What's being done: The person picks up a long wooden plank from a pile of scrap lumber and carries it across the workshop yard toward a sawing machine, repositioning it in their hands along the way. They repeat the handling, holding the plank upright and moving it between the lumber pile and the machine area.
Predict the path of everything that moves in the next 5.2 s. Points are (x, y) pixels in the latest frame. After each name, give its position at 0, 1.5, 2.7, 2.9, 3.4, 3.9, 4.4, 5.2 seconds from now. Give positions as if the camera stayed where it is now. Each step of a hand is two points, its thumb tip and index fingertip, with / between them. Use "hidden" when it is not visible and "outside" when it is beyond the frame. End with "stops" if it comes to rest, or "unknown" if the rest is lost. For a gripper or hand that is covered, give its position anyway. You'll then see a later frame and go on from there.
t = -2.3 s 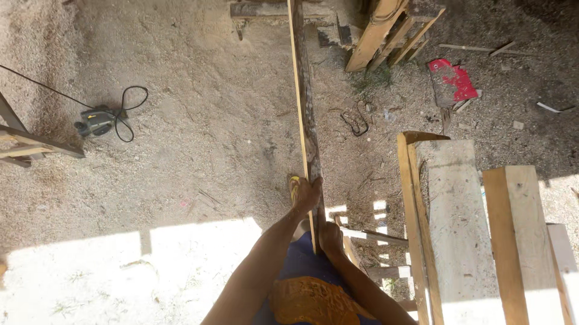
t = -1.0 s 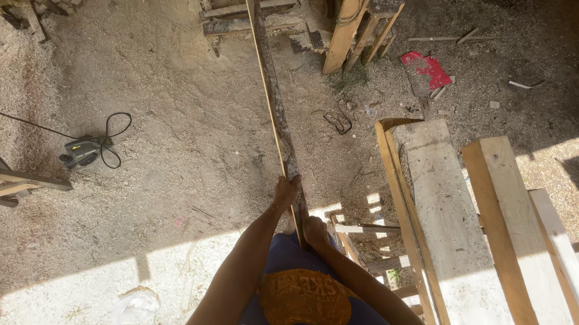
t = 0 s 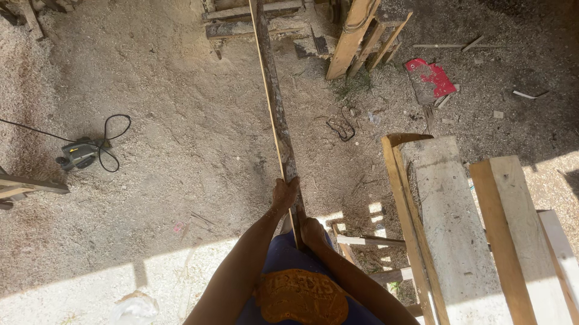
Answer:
long bark-edged wooden plank: (277, 116) (271, 81) (268, 59) (268, 57) (267, 42) (265, 34) (263, 23) (258, 4)
left hand: (301, 176)/(287, 181) (294, 157)/(282, 165) (292, 137)/(273, 136) (291, 132)/(274, 128) (294, 120)/(287, 121) (291, 112)/(289, 110) (287, 96)/(274, 105) (281, 76)/(270, 86)
right hand: (294, 203)/(298, 222) (285, 173)/(288, 179) (283, 147)/(285, 149) (281, 140)/(285, 148) (278, 120)/(280, 130) (277, 111)/(278, 119) (276, 98)/(278, 109) (269, 74)/(271, 81)

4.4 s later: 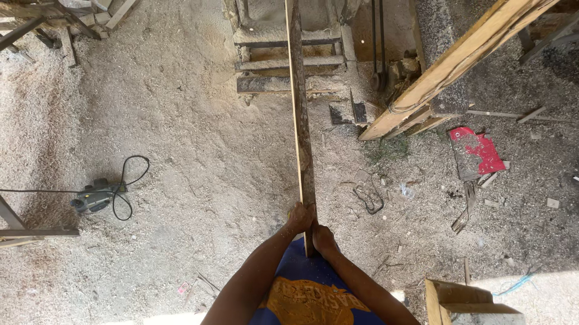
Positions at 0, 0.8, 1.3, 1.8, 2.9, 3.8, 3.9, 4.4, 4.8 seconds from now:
long bark-edged wooden plank: (301, 119) (299, 105) (298, 97) (297, 88) (296, 71) (295, 66) (296, 66) (295, 63) (295, 57)
left hand: (319, 202)/(302, 204) (314, 175)/(300, 179) (315, 158)/(309, 160) (314, 138)/(300, 136) (310, 105)/(295, 112) (308, 87)/(294, 95) (307, 85)/(295, 93) (305, 77)/(293, 85) (304, 66)/(292, 75)
right hand: (307, 214)/(307, 221) (301, 183)/(302, 185) (300, 161)/(300, 177) (301, 141)/(300, 161) (300, 105)/(299, 130) (300, 89)/(298, 112) (299, 86)/(298, 110) (297, 76)/(296, 100) (296, 66)/(296, 89)

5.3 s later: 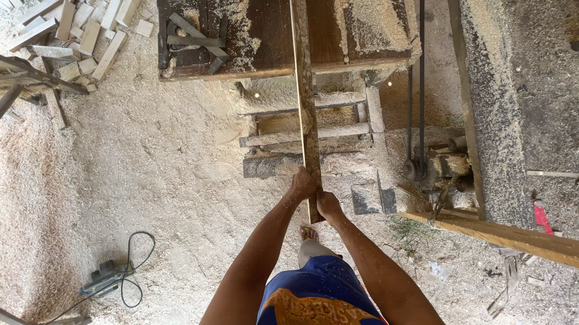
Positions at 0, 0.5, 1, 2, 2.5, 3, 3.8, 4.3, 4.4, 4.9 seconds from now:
long bark-edged wooden plank: (308, 107) (308, 95) (325, 44) (340, 33) (340, 33) (340, 33) (278, 2) outside outside outside
left hand: (321, 167)/(308, 172) (319, 141)/(306, 148) (262, 93)/(247, 89) outside outside outside outside outside outside outside
right hand: (312, 176)/(311, 202) (309, 149)/(309, 178) (286, 102)/(319, 94) outside outside outside outside outside outside outside

